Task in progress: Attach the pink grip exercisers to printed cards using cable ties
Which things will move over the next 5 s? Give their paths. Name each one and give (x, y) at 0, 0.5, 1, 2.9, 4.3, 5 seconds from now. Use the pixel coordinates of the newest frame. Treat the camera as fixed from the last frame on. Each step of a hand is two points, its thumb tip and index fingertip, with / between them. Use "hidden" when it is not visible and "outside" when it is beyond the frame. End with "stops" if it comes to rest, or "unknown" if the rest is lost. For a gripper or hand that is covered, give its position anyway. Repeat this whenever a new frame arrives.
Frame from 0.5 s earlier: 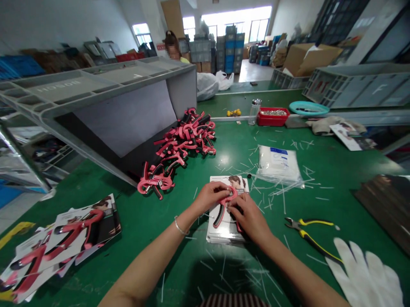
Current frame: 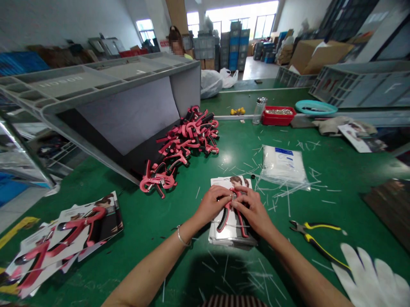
pink grip exerciser: (231, 211) (232, 211) (234, 212) (229, 198) (226, 195) (231, 200)
printed card: (232, 211) (232, 211) (232, 211) (232, 211) (231, 206) (233, 202)
yellow-handled cutting pliers: (313, 235) (313, 235) (313, 235) (313, 235) (313, 235) (309, 226)
right hand: (234, 202)/(233, 207) (234, 205)/(232, 209) (235, 203)/(231, 201) (231, 213)/(230, 215) (224, 214)/(222, 217) (314, 236)/(309, 228)

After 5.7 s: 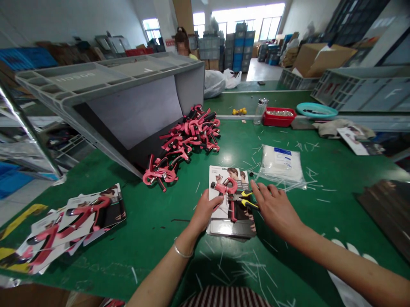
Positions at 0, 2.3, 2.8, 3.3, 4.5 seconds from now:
pink grip exerciser: (226, 193) hidden (118, 229) stops
printed card: (229, 194) hidden (120, 227) stops
printed card: (232, 227) (232, 227) (232, 227) (232, 227) (232, 199)
yellow-handled cutting pliers: (249, 199) (279, 236) (293, 237) stops
white cable tie: hidden hidden (286, 198) (294, 201) (247, 206)
right hand: (265, 200)/(249, 181) (278, 247)/(274, 230) (288, 201)/(291, 204) (294, 200)/(294, 205) (247, 208)/(246, 212)

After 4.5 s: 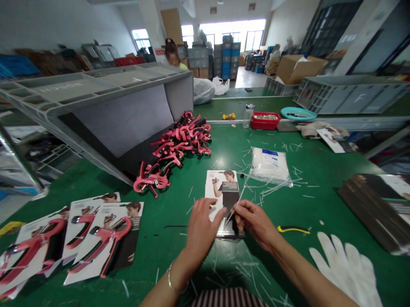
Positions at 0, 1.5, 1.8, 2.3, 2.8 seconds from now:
printed card: (223, 200) (195, 209) (199, 209) (201, 210) (202, 211)
white cable tie: (236, 206) (198, 197) (197, 199) stops
left hand: (222, 211)/(217, 204) (188, 209)/(188, 204) (187, 223)/(192, 221) (195, 217)/(191, 222) (195, 219)/(194, 218)
right hand: (236, 207)/(235, 211) (197, 200)/(194, 200) (197, 200)/(196, 201) (199, 204)/(197, 205) (199, 203)/(198, 204)

